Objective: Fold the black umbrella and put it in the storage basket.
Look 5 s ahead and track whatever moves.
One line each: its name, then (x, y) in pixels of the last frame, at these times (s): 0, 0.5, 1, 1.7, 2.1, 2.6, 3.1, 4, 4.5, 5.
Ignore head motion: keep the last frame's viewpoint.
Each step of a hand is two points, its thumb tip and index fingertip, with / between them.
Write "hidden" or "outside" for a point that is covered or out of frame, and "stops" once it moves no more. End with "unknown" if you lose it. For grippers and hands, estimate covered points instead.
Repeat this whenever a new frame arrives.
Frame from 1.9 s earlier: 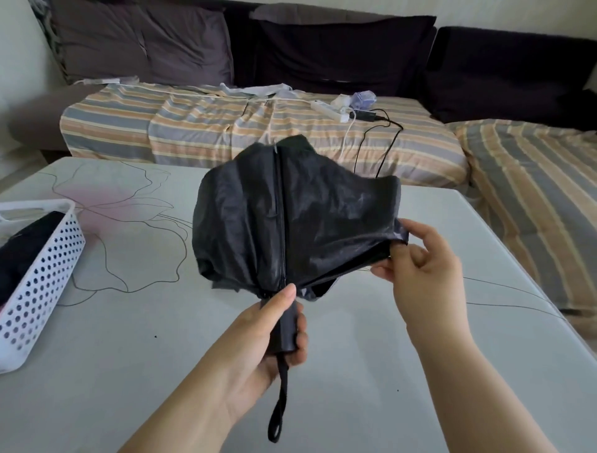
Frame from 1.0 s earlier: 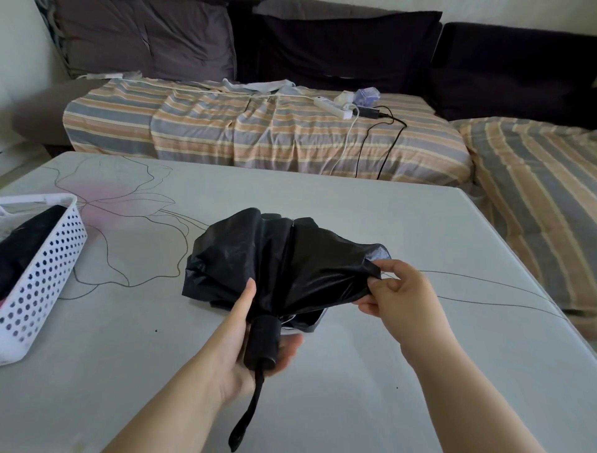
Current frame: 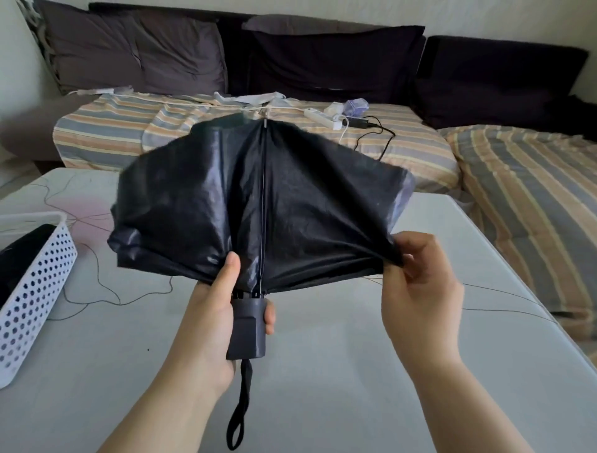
black folding umbrella: (258, 224) (255, 225) (260, 232) (269, 259) (321, 301) (323, 303) (317, 303) (319, 298) (307, 287) (303, 286)
left hand: (238, 248)/(256, 276) (256, 258)/(251, 275) (262, 260)/(258, 276) (275, 323)/(280, 317) (314, 373)/(317, 324) (310, 375)/(316, 329) (300, 377)/(302, 329) (303, 370)/(304, 354) (298, 354)/(298, 344) (292, 352)/(293, 343)
right hand: (391, 267)/(381, 245) (369, 273)/(360, 245) (354, 271)/(371, 221) (398, 266)/(405, 253) (396, 207)/(402, 248) (398, 208)/(397, 212) (388, 216)/(393, 211) (408, 210)/(403, 252) (406, 212)/(396, 194) (404, 214)/(413, 202)

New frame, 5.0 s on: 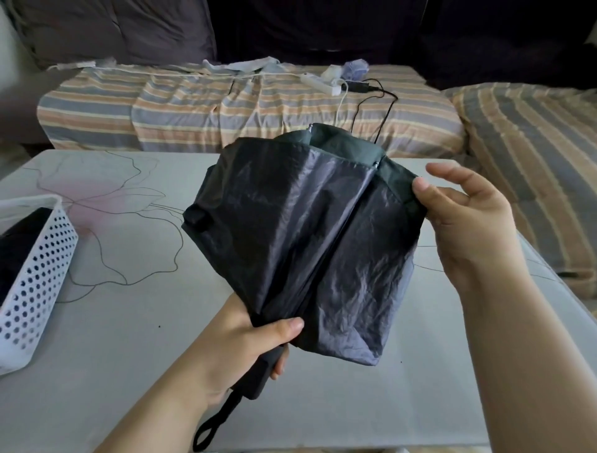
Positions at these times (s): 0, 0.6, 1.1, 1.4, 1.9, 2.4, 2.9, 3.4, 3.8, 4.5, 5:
black folding umbrella: (310, 257) (263, 231) (261, 232) (275, 233) (328, 235) (319, 256) (331, 269) (300, 240) (319, 243) (324, 238) (291, 227)
left hand: (302, 322)/(302, 313) (285, 276)/(272, 283) (263, 253)/(275, 282) (276, 253)/(291, 283) unknown
right hand: (413, 178)/(424, 165) (360, 231)/(333, 268) (342, 241)/(329, 243) (337, 229)/(324, 239) (250, 236)/(241, 173) (370, 202)/(360, 190) (393, 178)/(401, 185) (303, 242)/(303, 261) (311, 250)/(310, 237) (316, 244)/(330, 234) (363, 219)/(374, 217)

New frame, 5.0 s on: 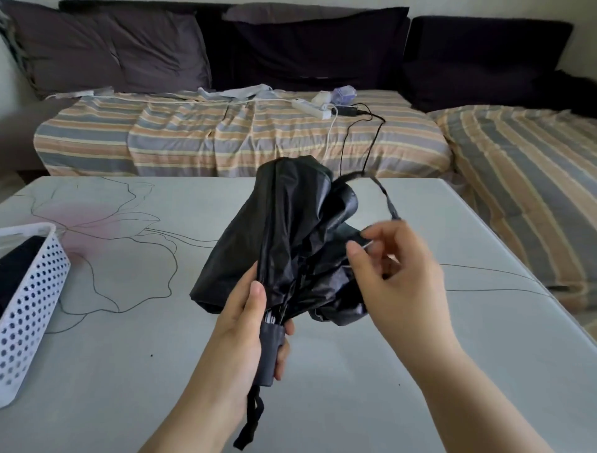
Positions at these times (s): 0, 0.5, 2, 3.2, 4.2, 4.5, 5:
black folding umbrella: (285, 252) (307, 273) (303, 281) (287, 272) (262, 238) (270, 238) (313, 276)
left hand: (262, 276)/(283, 256) (285, 298)/(294, 269) (275, 290)/(284, 262) (258, 280)/(261, 252) (234, 266)/(240, 236) (243, 272)/(248, 241) (282, 300)/(290, 266)
right hand: (353, 243)/(364, 241) (344, 257)/(363, 251) (342, 392)/(328, 360) (355, 347)/(318, 325) (377, 248)/(388, 280) (383, 234)/(378, 267) (383, 202)/(386, 205)

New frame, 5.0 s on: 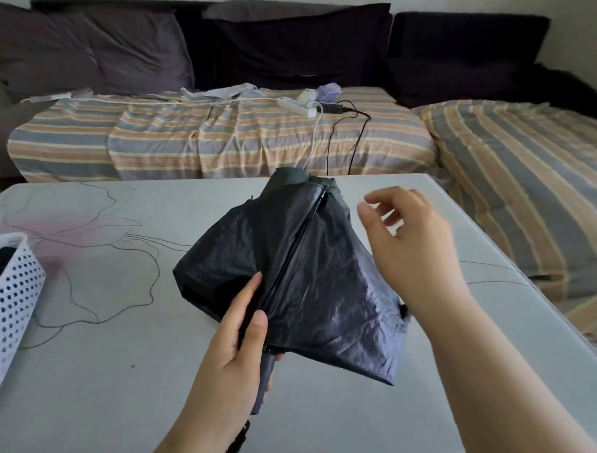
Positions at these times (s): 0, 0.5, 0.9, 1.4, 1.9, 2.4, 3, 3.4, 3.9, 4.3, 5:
black folding umbrella: (291, 278) (317, 291) (306, 272) (304, 258) (231, 216) (233, 220) (272, 237) (274, 239) (297, 253) (311, 276) (281, 259)
left hand: (260, 305)/(266, 269) (290, 329)/(295, 279) (281, 315)/(296, 272) (282, 296)/(299, 265) (221, 246)/(221, 209) (218, 252)/(203, 221) (248, 265)/(238, 237) (248, 271)/(241, 241) (308, 307)/(300, 322) (288, 300)/(292, 333) (269, 288)/(289, 326)
right hand: (361, 201)/(365, 203) (349, 214)/(351, 213) (368, 210)/(366, 241) (389, 183)/(371, 207) (370, 184)/(379, 220) (328, 239)/(301, 253) (346, 222)/(330, 217) (330, 229)/(310, 242) (258, 216)/(233, 210) (340, 220)/(338, 197) (322, 230)/(335, 217)

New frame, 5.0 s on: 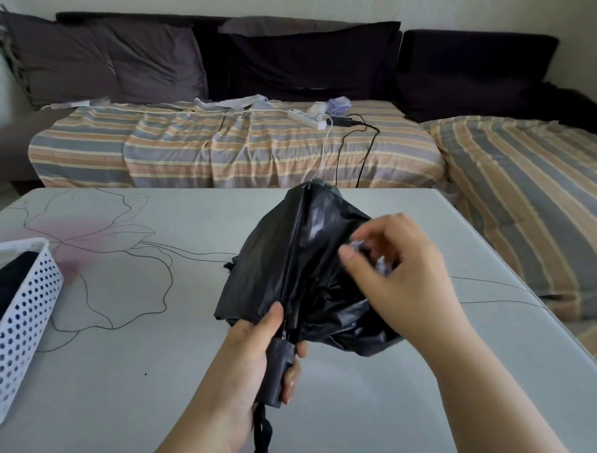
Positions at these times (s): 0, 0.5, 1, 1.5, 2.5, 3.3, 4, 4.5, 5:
black folding umbrella: (298, 276) (285, 267) (266, 254) (254, 255) (257, 250) (276, 258) (258, 255) (254, 245) (252, 257)
left hand: (286, 303)/(304, 342) (276, 299)/(297, 325) (258, 288)/(278, 318) (243, 285)/(261, 306) (232, 287)/(249, 306) (257, 292)/(268, 315) (241, 288)/(255, 309) (236, 283)/(251, 300) (235, 286)/(247, 307)
right hand: (339, 249)/(353, 236) (302, 292)/(311, 273) (355, 262)/(357, 246) (346, 274)/(349, 260) (378, 250)/(396, 253) (391, 225)/(390, 264) (360, 290)/(327, 254) (326, 294)/(389, 220) (337, 270)/(321, 267)

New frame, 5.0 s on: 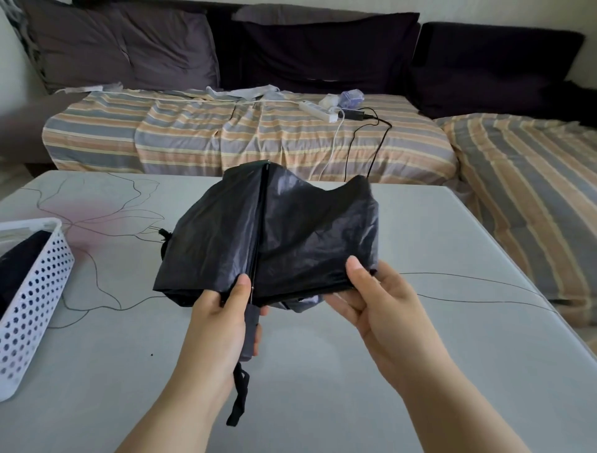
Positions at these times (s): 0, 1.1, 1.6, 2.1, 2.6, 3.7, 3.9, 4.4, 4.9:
black folding umbrella: (261, 245) (319, 267) (305, 301) (277, 294) (275, 296) (300, 331) (301, 329) (280, 300) (266, 272)
left hand: (243, 273)/(254, 294) (301, 320)/(298, 357) (301, 321)/(294, 354) (279, 312)/(259, 345) (278, 323)/(252, 356) (265, 340)/(257, 365) (272, 339)/(257, 374) (241, 313)/(242, 356) (234, 293)/(239, 270)
right hand: (346, 261)/(330, 258) (278, 273)/(247, 263) (307, 236)/(305, 221) (246, 238)/(248, 239) (211, 251)/(208, 255) (211, 251)/(239, 258) (190, 254)/(233, 242) (238, 285)/(239, 284) (255, 254)/(252, 236)

